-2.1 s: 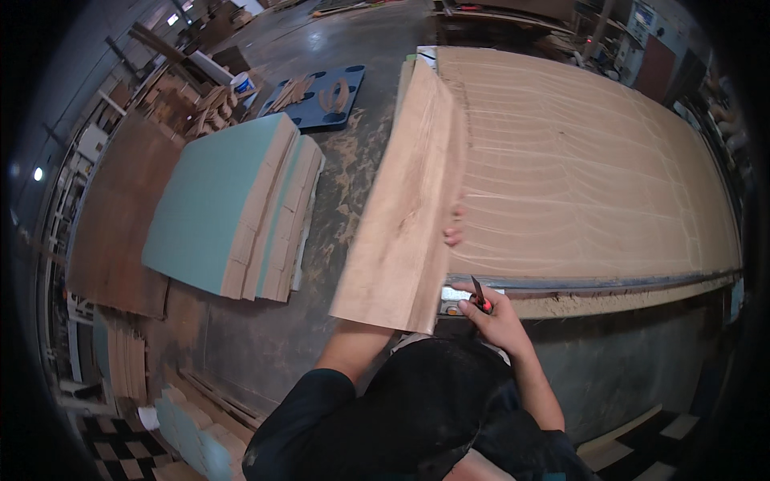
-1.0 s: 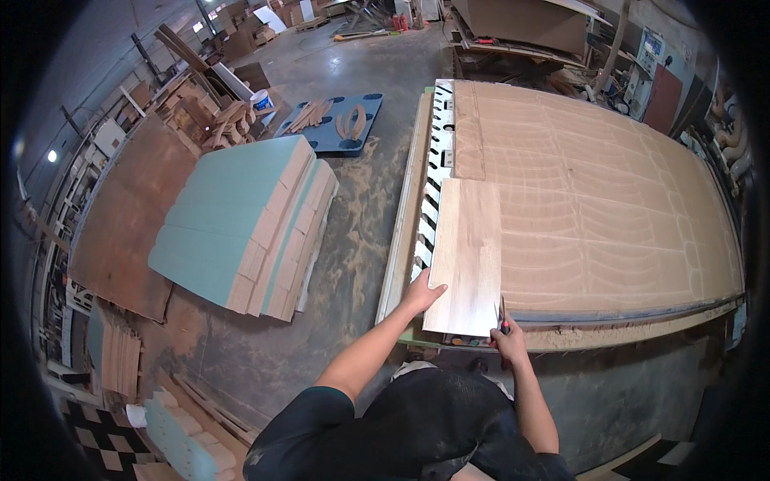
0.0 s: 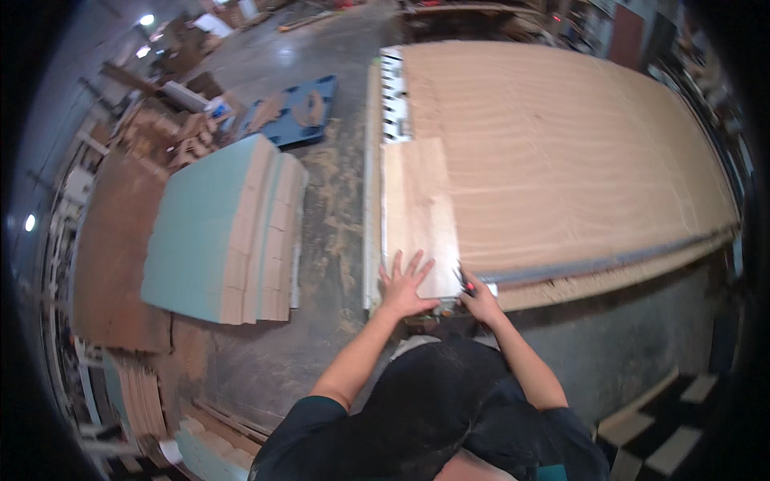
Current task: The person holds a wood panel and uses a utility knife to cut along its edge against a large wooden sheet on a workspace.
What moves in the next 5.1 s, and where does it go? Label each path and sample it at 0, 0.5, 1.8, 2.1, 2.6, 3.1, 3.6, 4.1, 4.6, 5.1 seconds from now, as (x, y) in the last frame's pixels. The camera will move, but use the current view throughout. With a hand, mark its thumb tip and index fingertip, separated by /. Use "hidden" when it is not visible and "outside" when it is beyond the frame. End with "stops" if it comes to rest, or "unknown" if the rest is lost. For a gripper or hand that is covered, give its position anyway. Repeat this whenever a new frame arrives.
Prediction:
light wood-grain panel: (421, 216) (417, 219) (448, 207) (446, 206) (445, 206) (447, 204) (448, 202) (447, 202) (443, 200) (446, 191)
red and black utility knife: (466, 284) (468, 281) (490, 274) (492, 273) (490, 275) (485, 275) (486, 273) (482, 273) (482, 263) (492, 246)
left hand: (438, 305)/(432, 261) (429, 297)/(399, 256) (446, 290)/(443, 253) (449, 288)/(448, 255) (451, 287)/(444, 252) (450, 285)/(446, 252) (449, 284)/(446, 252) (449, 283)/(446, 253) (442, 276)/(437, 253) (428, 246)/(427, 235)
right hand: (460, 293)/(462, 266) (463, 295)/(461, 267) (486, 283)/(490, 262) (486, 280)/(490, 260) (486, 282)/(493, 262) (484, 283)/(491, 260) (484, 282)/(491, 262) (483, 283)/(490, 263) (480, 271)/(487, 253) (482, 252)/(486, 240)

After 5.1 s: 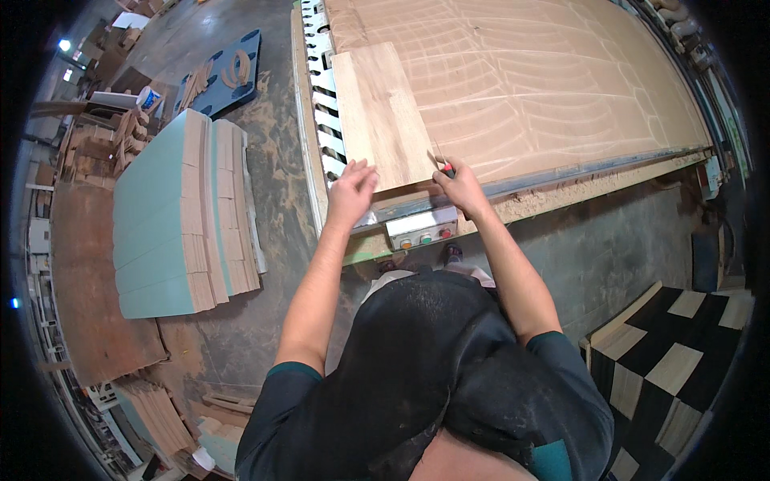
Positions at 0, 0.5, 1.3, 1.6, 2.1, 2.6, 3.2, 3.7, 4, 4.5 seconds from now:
light wood-grain panel: (383, 115) (358, 144) (291, 171) (325, 173) (334, 168) (352, 160) (316, 168) (355, 155) (376, 158) (375, 160)
red and black utility knife: (444, 166) (415, 198) (419, 231) (428, 229) (429, 230) (429, 231) (427, 232) (428, 233) (436, 224) (436, 225)
left hand: (373, 177)/(370, 166) (340, 208)/(324, 186) (279, 236)/(290, 233) (299, 230)/(308, 229) (311, 218)/(312, 219) (323, 211)/(324, 213) (303, 218)/(305, 219) (331, 206)/(331, 207) (349, 210)/(350, 212) (355, 215)/(352, 214)
right hand: (434, 175)/(437, 161) (412, 210)/(412, 194) (410, 241)/(404, 223) (420, 237)/(418, 219) (420, 238)/(421, 224) (423, 238)/(425, 225) (422, 240)/(423, 229) (423, 240)/(425, 227) (428, 233)/(431, 221) (431, 234)/(433, 221)

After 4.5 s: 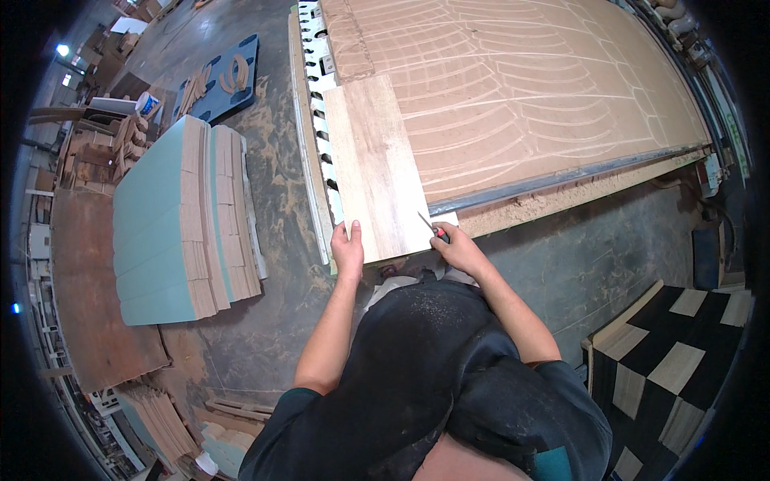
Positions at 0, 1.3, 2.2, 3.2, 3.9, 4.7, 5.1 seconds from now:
light wood-grain panel: (375, 166) (298, 126) (343, 142) (384, 131) (385, 141) (391, 135) (390, 135)
left hand: (355, 222)/(353, 221) (273, 183)/(274, 180) (308, 194)/(310, 193) (370, 191)/(356, 177) (367, 204)/(358, 189) (369, 198)/(359, 183) (381, 206)/(357, 186)
right hand: (432, 240)/(434, 227) (426, 241)/(425, 229) (424, 242)/(423, 230) (423, 242)/(424, 231) (431, 239)/(432, 227) (431, 237)/(434, 224) (435, 229)/(439, 211)

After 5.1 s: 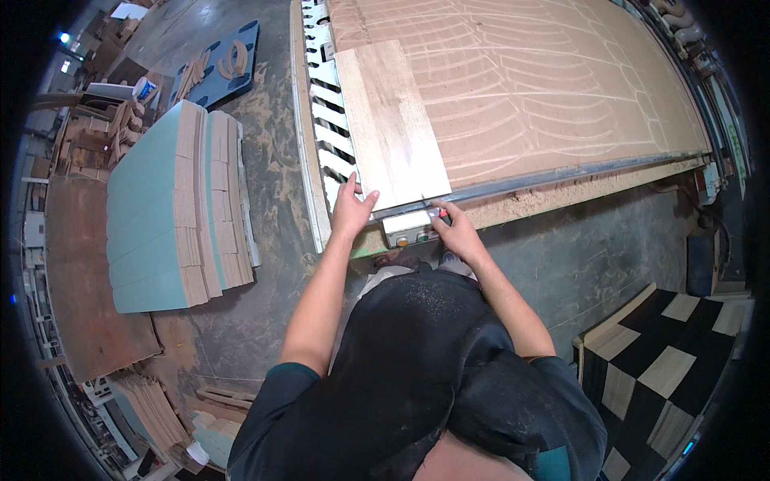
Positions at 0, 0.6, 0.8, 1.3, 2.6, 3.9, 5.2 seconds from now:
light wood-grain panel: (390, 124) (383, 125) (356, 148) (296, 182) (360, 143) (361, 147) (360, 125)
red and black utility knife: (439, 212) (438, 207) (426, 218) (409, 231) (426, 218) (425, 217) (426, 208)
left hand: (378, 195)/(354, 174) (364, 204)/(354, 192) (349, 228)/(339, 217) (307, 266)/(296, 257) (340, 218)/(332, 213) (345, 222)/(331, 222) (410, 203)/(408, 175)
right hand: (433, 220)/(436, 202) (431, 215)/(440, 191) (418, 228)/(423, 203) (404, 242)/(401, 224) (420, 228)/(420, 207) (419, 229)/(422, 206) (422, 218)/(423, 190)

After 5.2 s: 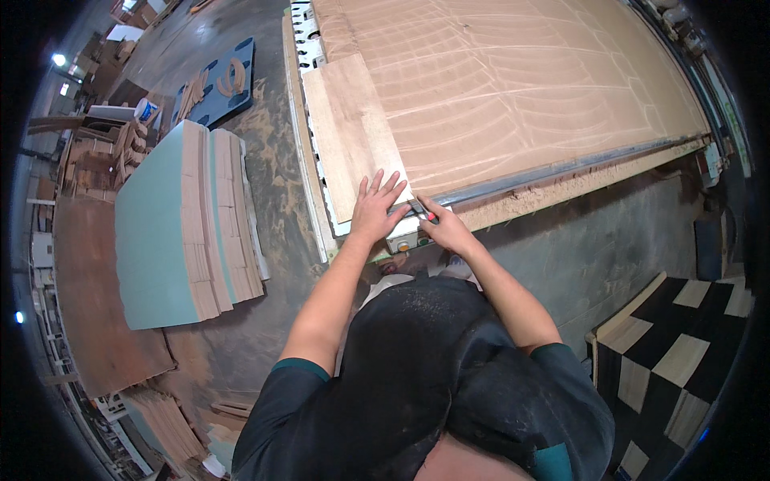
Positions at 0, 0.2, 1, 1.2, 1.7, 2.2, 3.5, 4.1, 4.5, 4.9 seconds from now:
light wood-grain panel: (355, 136) (356, 137) (354, 137) (353, 136) (353, 137) (351, 138) (346, 140) (342, 139) (342, 138) (336, 143)
red and black utility knife: (425, 213) (418, 216) (421, 218) (421, 217) (420, 217) (423, 216) (426, 216) (429, 214) (426, 213) (392, 220)
left hand: (409, 208)/(405, 181) (405, 209)/(403, 185) (402, 208)/(400, 189) (402, 209)/(400, 189) (401, 207)/(399, 188) (399, 208)/(396, 190) (397, 207)/(395, 190) (379, 218)/(372, 200) (369, 214)/(362, 197) (308, 200)/(306, 204)
right hand: (422, 223)/(421, 195) (418, 227)/(415, 198) (419, 229)/(413, 198) (420, 229)/(414, 198) (419, 230)/(414, 198) (423, 229)/(414, 200) (422, 228)/(418, 201) (424, 226)/(419, 200) (422, 223)/(418, 199) (394, 232)/(390, 202)

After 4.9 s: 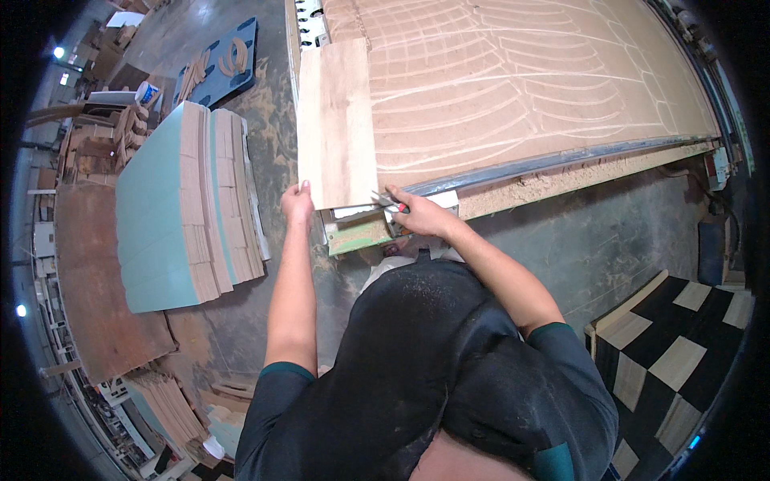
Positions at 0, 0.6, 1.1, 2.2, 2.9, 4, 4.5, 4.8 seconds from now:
light wood-grain panel: (337, 123) (342, 118) (351, 116) (346, 120) stops
red and black utility knife: (393, 203) (419, 202) (422, 204) (409, 205) stops
left hand: (307, 182)/(306, 186) (319, 175)/(320, 177) (336, 178)/(328, 181) (327, 183)/(317, 185) (327, 183)/(317, 187) (360, 188)/(349, 171) (386, 195)/(386, 183) (385, 194)/(385, 184)
right hand: (395, 215)/(392, 184) (418, 216)/(415, 182) (424, 215)/(418, 179) (413, 218)/(405, 182) (412, 220)/(404, 182) (421, 219)/(406, 186) stops

